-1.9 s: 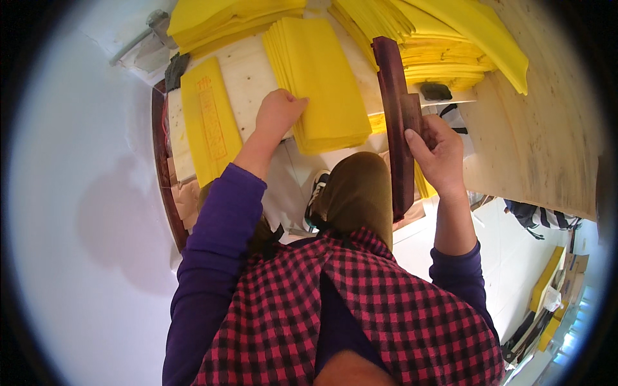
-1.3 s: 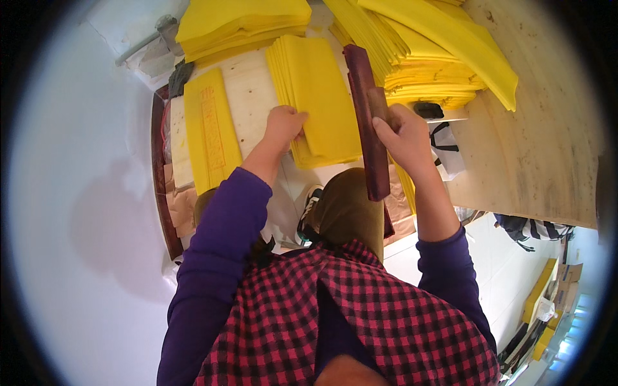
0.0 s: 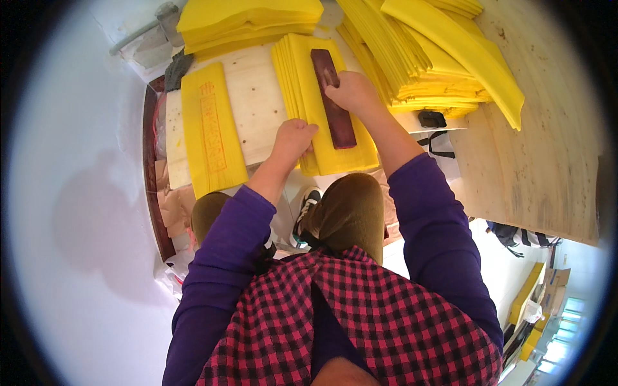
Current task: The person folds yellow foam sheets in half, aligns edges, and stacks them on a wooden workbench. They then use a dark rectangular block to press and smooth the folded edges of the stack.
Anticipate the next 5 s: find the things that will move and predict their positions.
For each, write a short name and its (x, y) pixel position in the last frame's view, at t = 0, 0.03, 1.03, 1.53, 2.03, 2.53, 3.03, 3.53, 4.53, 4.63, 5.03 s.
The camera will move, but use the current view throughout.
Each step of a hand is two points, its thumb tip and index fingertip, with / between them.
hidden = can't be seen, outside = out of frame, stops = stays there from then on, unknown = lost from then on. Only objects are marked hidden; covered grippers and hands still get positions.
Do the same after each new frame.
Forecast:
dark red wooden stamp block: (333, 98) (333, 99) (328, 102) (364, 93) (419, 153) (422, 164) (408, 158) (404, 154) (379, 113) (381, 120) (358, 102)
folded yellow sheet: (330, 104) (330, 104) (330, 104) (330, 104) (335, 102) (301, 99) (210, 129) stops
left hand: (315, 126)/(311, 137) (315, 126)/(311, 138) (316, 131)/(309, 142) (315, 129)/(308, 136) (326, 120)/(320, 124) (285, 114)/(290, 105) (202, 141)/(203, 128) (200, 145)/(200, 134) (289, 137)/(288, 114) (303, 131)/(302, 109) (317, 134)/(315, 113)
right hand: (330, 89)/(339, 86) (330, 90)/(339, 86) (324, 94)/(333, 91) (365, 85)/(375, 88) (422, 160)/(430, 162) (427, 174)/(433, 174) (414, 168)/(420, 168) (410, 163)/(415, 162) (381, 107)/(393, 111) (382, 114)/(392, 116) (358, 96)/(369, 97)

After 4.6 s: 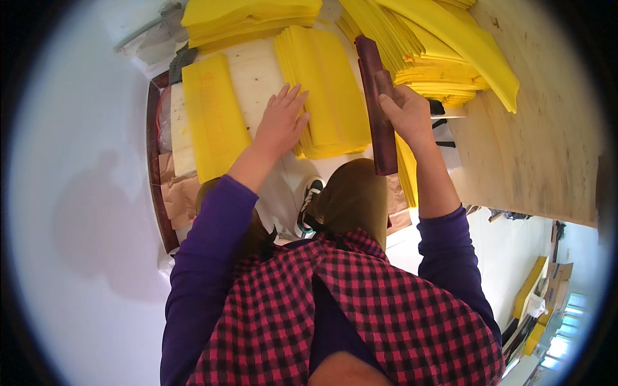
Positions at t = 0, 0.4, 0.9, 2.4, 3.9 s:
dark red wooden stamp block: (380, 103) (357, 87) (335, 80) (328, 88) (433, 190)
left hand: (305, 116)/(304, 95) (319, 120)/(316, 100) (321, 121)/(317, 102) (318, 123)/(318, 104) (312, 92)/(303, 93)
right hand: (381, 96)/(390, 99) (357, 81)/(367, 83) (332, 68)/(342, 68) (323, 79)/(333, 79) (435, 192)/(441, 197)

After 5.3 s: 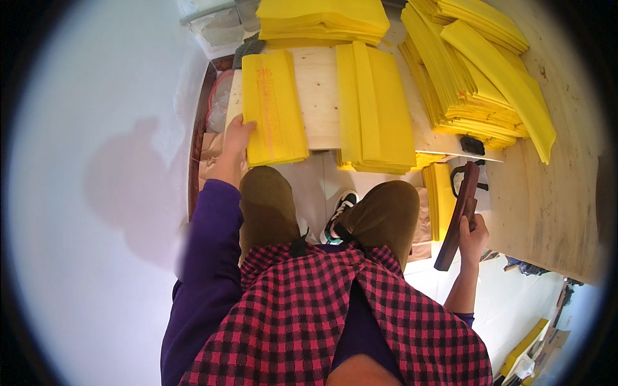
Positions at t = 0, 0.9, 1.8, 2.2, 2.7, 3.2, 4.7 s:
dark red wooden stamp block: (463, 216) (460, 214) (457, 209) (457, 208) (456, 209) (456, 212) (398, 226)
folded yellow sheet: (273, 107) (274, 107) (274, 106) (274, 107) (282, 92) stops
left hand: (254, 122)/(256, 115) (241, 90)/(240, 87) (243, 83)/(245, 79) (247, 80)/(249, 81) (239, 74)/(245, 75) (243, 71)/(252, 72) (364, 131)/(363, 109)
right hand: (465, 218)/(468, 223) (464, 216)/(465, 219) (461, 211)/(462, 215) (459, 210)/(461, 213) (459, 210)/(461, 215) (459, 213)/(462, 219) (400, 232)/(401, 233)

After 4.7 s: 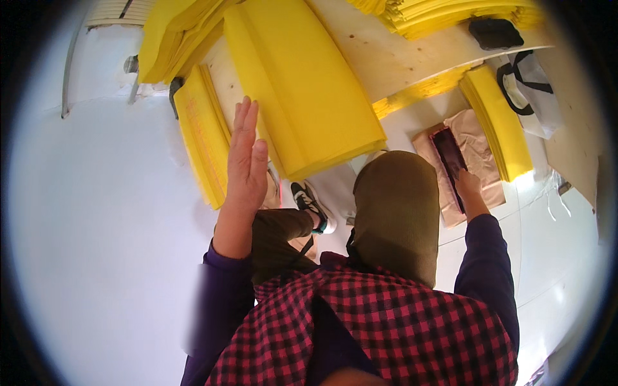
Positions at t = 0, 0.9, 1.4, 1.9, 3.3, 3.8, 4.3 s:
left hand: (264, 139)/(254, 103) (280, 108)/(277, 84) (281, 105)/(278, 81) (223, 137)/(221, 121) (280, 85)/(274, 71) (287, 87)/(276, 70) (278, 94)/(270, 74)

